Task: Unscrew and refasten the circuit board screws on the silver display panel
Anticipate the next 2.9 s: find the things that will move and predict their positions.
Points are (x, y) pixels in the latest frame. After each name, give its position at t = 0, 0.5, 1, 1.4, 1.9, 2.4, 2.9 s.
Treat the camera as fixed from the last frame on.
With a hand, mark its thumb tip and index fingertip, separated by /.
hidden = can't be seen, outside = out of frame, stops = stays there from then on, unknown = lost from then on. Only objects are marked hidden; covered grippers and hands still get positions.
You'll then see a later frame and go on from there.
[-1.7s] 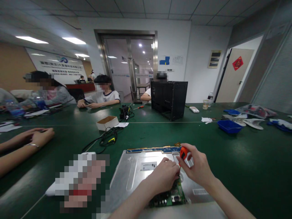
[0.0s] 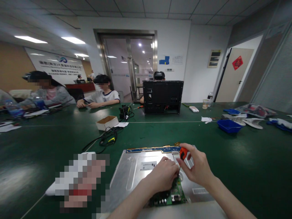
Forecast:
left hand: (174, 175)/(177, 175) (175, 175)/(178, 175) (174, 175)/(176, 176) (175, 174)/(175, 177) (174, 174)/(175, 176) (174, 175)/(175, 178) (154, 153)/(156, 154)

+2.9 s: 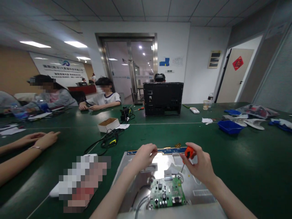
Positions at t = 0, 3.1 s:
orange and black screwdriver: (188, 156) (158, 162)
left hand: (155, 154)/(157, 156) (149, 204)/(152, 208)
right hand: (182, 154)/(184, 146) (155, 151)/(159, 145)

